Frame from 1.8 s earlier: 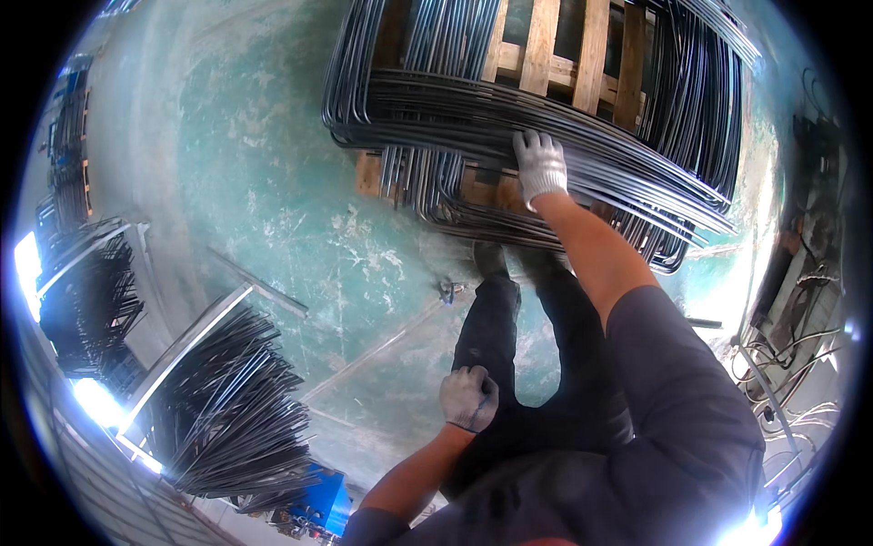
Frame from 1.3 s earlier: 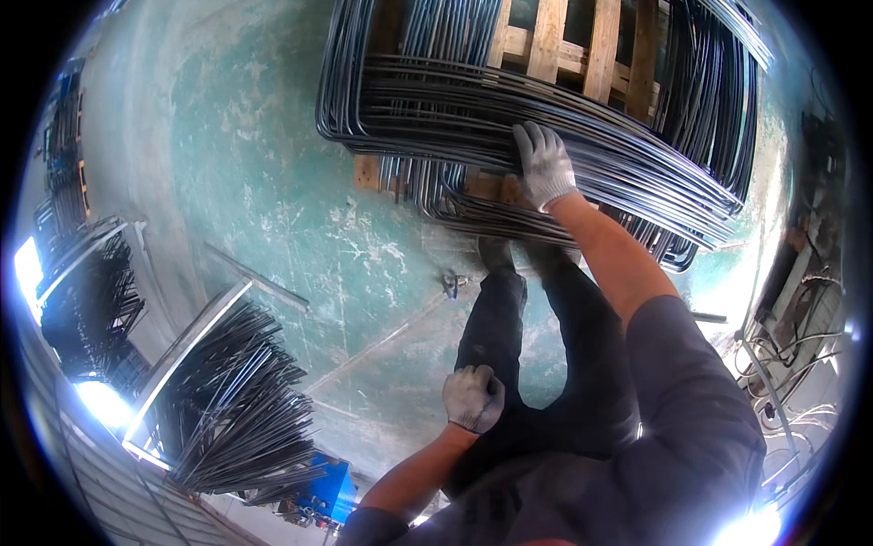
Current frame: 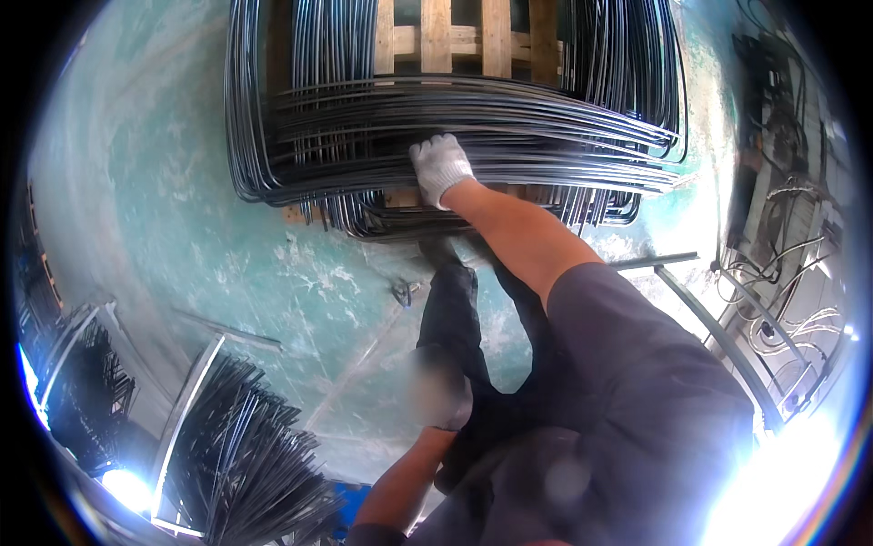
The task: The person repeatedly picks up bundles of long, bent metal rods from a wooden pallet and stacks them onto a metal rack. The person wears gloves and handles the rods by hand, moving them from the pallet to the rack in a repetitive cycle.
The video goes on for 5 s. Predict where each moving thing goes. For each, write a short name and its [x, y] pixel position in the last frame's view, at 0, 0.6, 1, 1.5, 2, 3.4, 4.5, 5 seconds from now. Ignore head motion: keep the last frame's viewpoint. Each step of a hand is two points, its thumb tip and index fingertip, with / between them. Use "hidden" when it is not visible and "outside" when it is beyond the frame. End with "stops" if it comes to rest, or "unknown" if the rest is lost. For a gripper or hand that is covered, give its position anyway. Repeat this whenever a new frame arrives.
bundle of bent metal rods: [436, 167] [447, 166] [546, 136] [591, 190] [541, 218] [526, 229] [501, 231] [494, 254]
left hand: [455, 375]/[457, 374] [449, 363]/[447, 361] [356, 245]/[369, 217] [324, 224]/[341, 178] [349, 215]/[359, 192] [362, 258]/[368, 228] [360, 253]/[371, 229] [318, 251]/[347, 228]
right hand: [427, 176]/[423, 156] [416, 187]/[416, 169] [441, 178]/[432, 156] [438, 226]/[448, 194] [447, 190]/[451, 181] [574, 228]/[581, 223] [552, 235]/[552, 228] [559, 260]/[556, 241]

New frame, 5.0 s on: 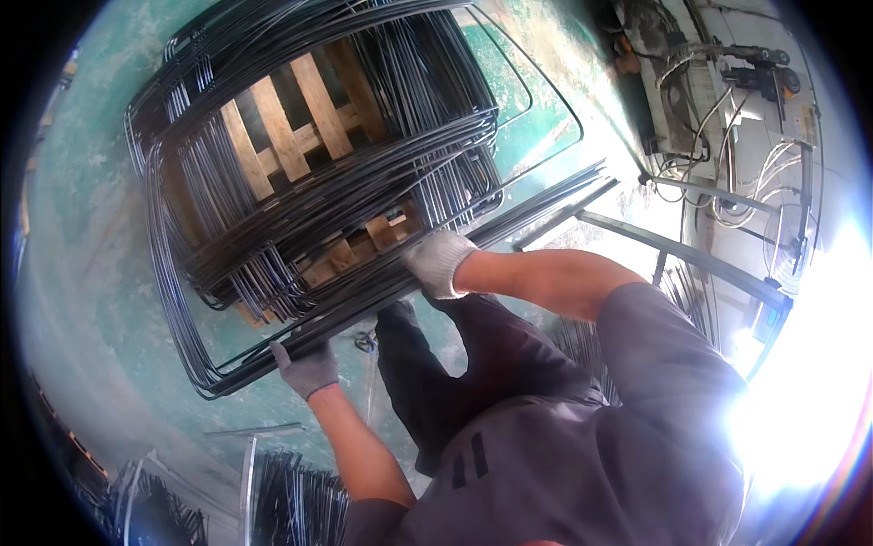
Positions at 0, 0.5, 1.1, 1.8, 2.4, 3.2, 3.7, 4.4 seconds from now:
bundle of bent metal rods: [371, 298] [350, 311] hidden [760, 443] [659, 408] [682, 404] [707, 445] hidden
left hand: [274, 343]/[287, 320] [227, 357]/[224, 341] unknown
right hand: [431, 274]/[424, 261] [414, 274]/[401, 254] [694, 403]/[707, 384] [678, 375]/[684, 364] [602, 346]/[602, 343] [671, 427]/[670, 419] [693, 431]/[707, 430] [666, 453]/[661, 459]

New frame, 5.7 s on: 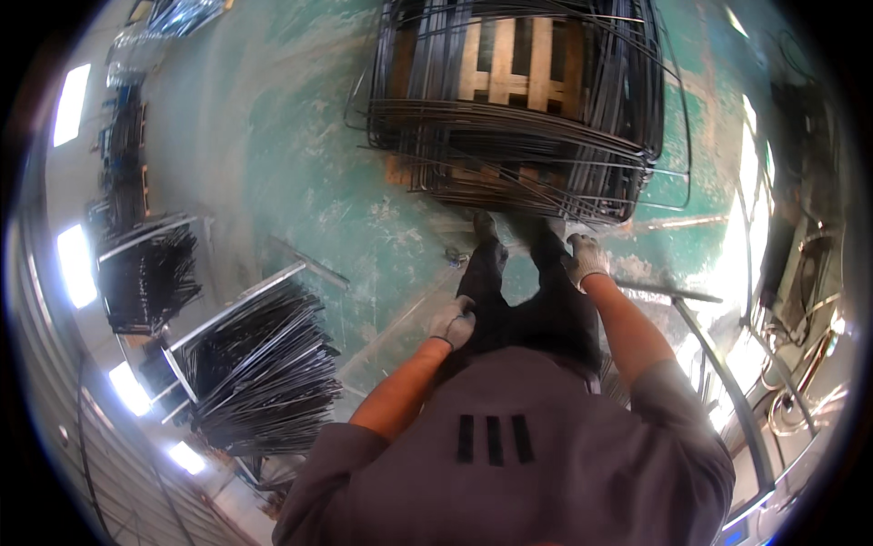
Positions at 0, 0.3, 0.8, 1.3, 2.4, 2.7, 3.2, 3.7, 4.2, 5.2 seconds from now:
bundle of bent metal rods: [511, 126] [511, 126] [511, 126] [511, 126] [511, 126] [511, 126] [511, 126] [511, 126] [511, 126] [557, 143]
pair of thin bent metal rods: [525, 171] [525, 171] [525, 176] [524, 167] [513, 162] [506, 157] outside hidden [650, 98] [629, 207]
left hand: [469, 313]/[469, 304] [473, 305]/[474, 300] [476, 300]/[473, 296] [475, 291]/[472, 288] [477, 286]/[473, 282] [475, 280]/[471, 278] [474, 267]/[475, 263] [486, 230]/[488, 227] [475, 251]/[476, 249] [578, 132]/[568, 112]
right hand: [565, 260]/[572, 242] [544, 220]/[548, 200] [561, 192]/[560, 186] [590, 177]/[592, 172] [507, 165]/[512, 160] [488, 157]/[500, 155] outside unknown

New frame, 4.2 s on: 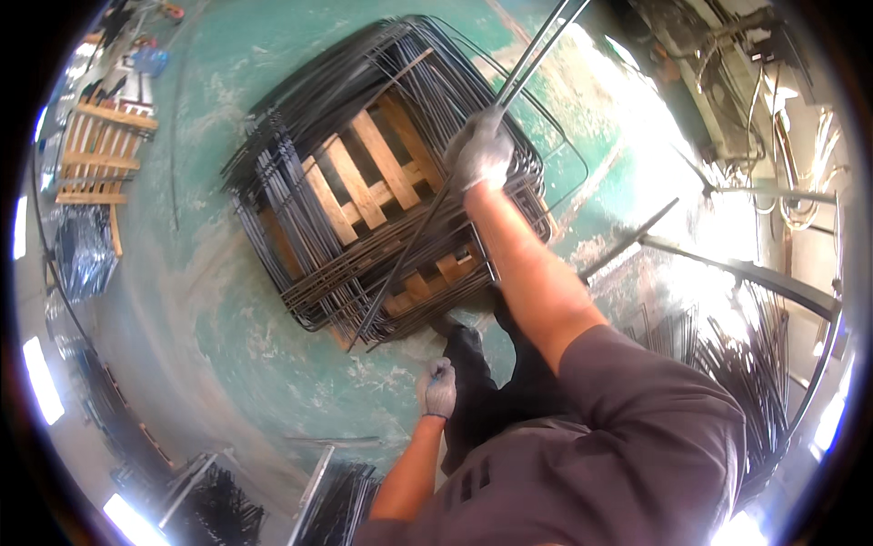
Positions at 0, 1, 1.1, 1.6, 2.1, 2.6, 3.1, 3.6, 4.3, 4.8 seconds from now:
bundle of bent metal rods: [409, 239] [447, 207] [451, 205] [482, 225] [478, 239] [521, 262] [541, 312] [499, 321] [388, 377] [396, 366]
pair of thin bent metal rods: [484, 130] [546, 209] [542, 209] [550, 190] [577, 190] hidden hidden hidden hidden hidden
left hand: [448, 368]/[447, 366] [454, 195]/[434, 184] [455, 201]/[432, 194] [488, 246]/[470, 233] [475, 292]/[472, 261] [463, 424]/[462, 386] [461, 466]/[462, 445] [472, 490]/[489, 446] [437, 515]/[483, 495] [447, 493]/[477, 456]
right hand: [499, 109]/[469, 127] [522, 213]/[527, 222] [515, 209]/[515, 218] [501, 204]/[504, 204] [532, 238]/[494, 225] [632, 237]/[554, 221] [632, 326]/[580, 337] [589, 442]/[558, 452] [625, 422]/[584, 407] [523, 526]/[511, 488]

